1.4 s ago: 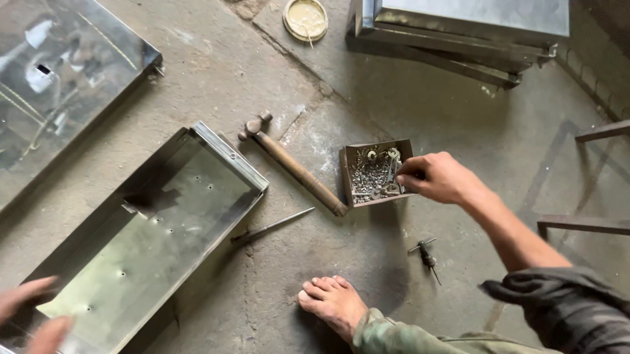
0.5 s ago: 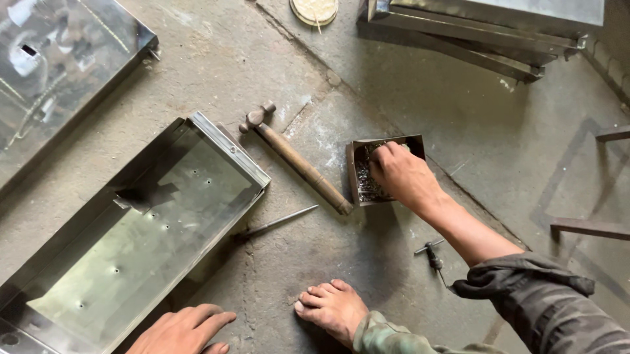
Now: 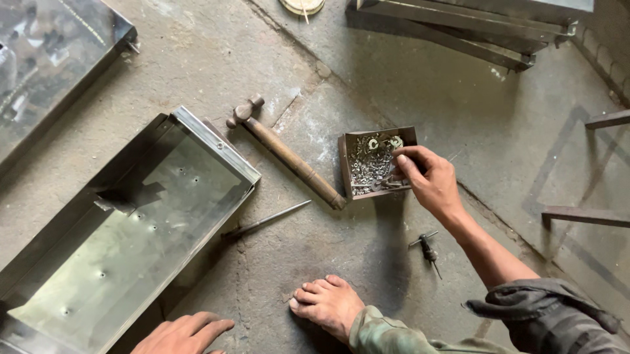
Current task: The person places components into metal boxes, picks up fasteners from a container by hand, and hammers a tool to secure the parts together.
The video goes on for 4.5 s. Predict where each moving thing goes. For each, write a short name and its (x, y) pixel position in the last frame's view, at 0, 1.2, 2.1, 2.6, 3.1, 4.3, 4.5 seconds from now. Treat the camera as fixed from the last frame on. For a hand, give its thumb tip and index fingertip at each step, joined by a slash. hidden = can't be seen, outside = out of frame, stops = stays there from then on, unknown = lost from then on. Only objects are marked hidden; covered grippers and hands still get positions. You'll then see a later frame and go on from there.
black lock mechanism with metal bracket: hidden hidden hidden outside outside (29, 175) (23, 162)
left hand: (223, 353)/(230, 320) outside/(227, 321) outside/(225, 322) outside outside outside/(22, 201) outside/(25, 188)
right hand: (401, 158)/(396, 152) (376, 187)/(369, 181) (311, 313)/(292, 304) unknown

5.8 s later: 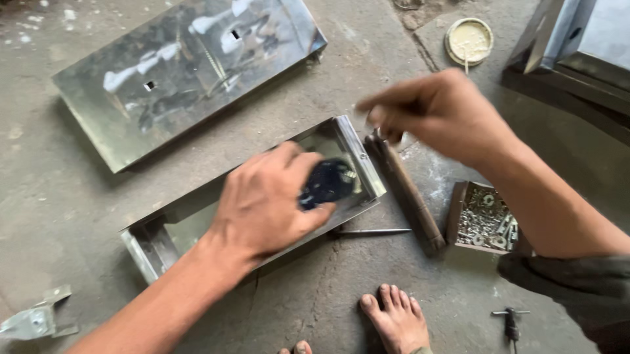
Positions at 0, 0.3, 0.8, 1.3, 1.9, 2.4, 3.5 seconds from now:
black lock mechanism with metal bracket: (328, 183) (300, 183) stops
left hand: (325, 203)/(315, 160) (305, 202)/(286, 168) stops
right hand: (378, 315)/(368, 295) (379, 320)/(368, 298) (381, 323)/(367, 298) (380, 324)/(368, 298) (381, 322)/(368, 298) (381, 321)/(371, 298) (365, 149)/(353, 142)

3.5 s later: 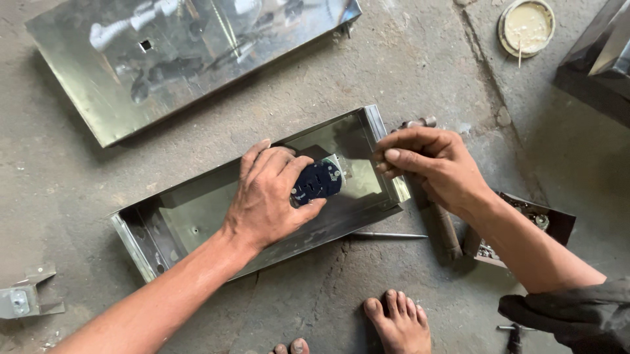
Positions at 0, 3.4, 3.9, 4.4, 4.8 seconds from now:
black lock mechanism with metal bracket: (318, 180) hidden (316, 186) (331, 176) (317, 178)

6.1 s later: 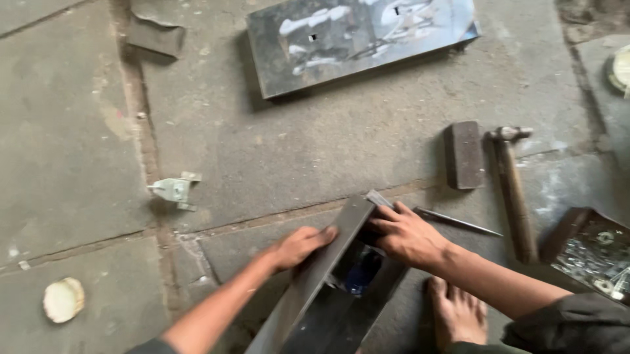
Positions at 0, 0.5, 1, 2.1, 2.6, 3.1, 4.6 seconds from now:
open sheet metal box: (325, 290) (328, 284) (335, 279) (337, 270) (338, 273) (339, 280) (342, 277)
rectangular iron block: (465, 155) (465, 155) (465, 155) (465, 155) (454, 173) (405, 254) (402, 259)
left hand: (332, 228)/(329, 250) (344, 240)/(355, 231) (345, 257)/(348, 223) (335, 242)/(354, 223) (342, 252)/(349, 219) (349, 258)/(347, 225) (353, 261)/(351, 227)
right hand: (385, 250)/(379, 246) (391, 257)/(391, 255) (384, 259)/(374, 252) (440, 305)/(436, 283) (440, 304)/(436, 284) (393, 255)/(413, 263) (376, 254)/(392, 265)

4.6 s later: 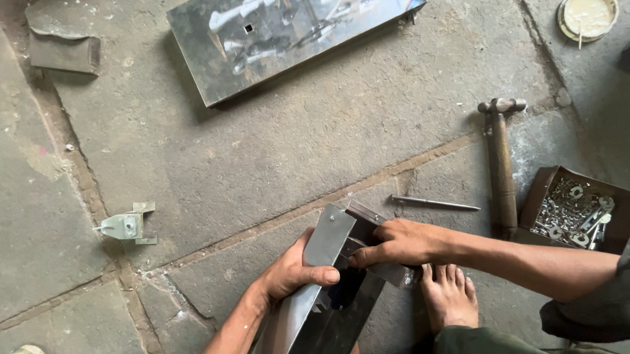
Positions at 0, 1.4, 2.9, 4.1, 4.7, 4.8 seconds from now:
open sheet metal box: (325, 290) (301, 101) (301, 97) (299, 98) stops
wooden-handled ball-peen hammer: (502, 165) (502, 165) (502, 165) (488, 103) (462, 122) (458, 124)
left hand: (331, 275)/(327, 230) (369, 123)/(390, 95) (351, 135)/(325, 138) (352, 121)/(318, 123) (352, 122)/(317, 129) (351, 123)/(313, 126)
right hand: (356, 259)/(376, 264) (390, 116)/(385, 104) (420, 74)/(407, 85) (538, 135)/(508, 141) (511, 175)/(516, 182) (518, 163)/(523, 174)

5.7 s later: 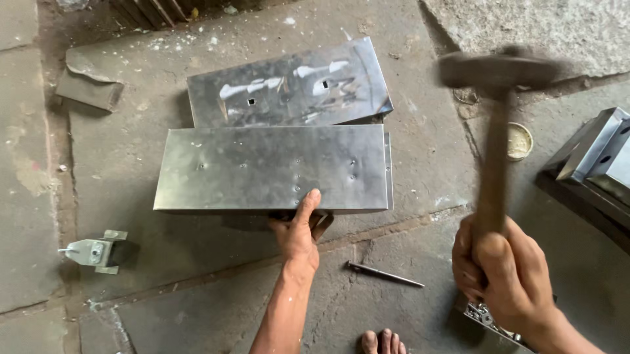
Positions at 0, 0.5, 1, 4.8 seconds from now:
open sheet metal box: (276, 169) (275, 168) (276, 167) (295, 217)
wooden-handled ball-peen hammer: (494, 162) (457, 165) (429, 167) hidden
left hand: (315, 196)/(298, 191) (317, 195)/(288, 191) (316, 195)/(286, 193) (302, 209)/(299, 200)
right hand: (471, 236)/(455, 246) (448, 230)/(452, 251) (462, 215)/(461, 237) (358, 202)/(366, 193)

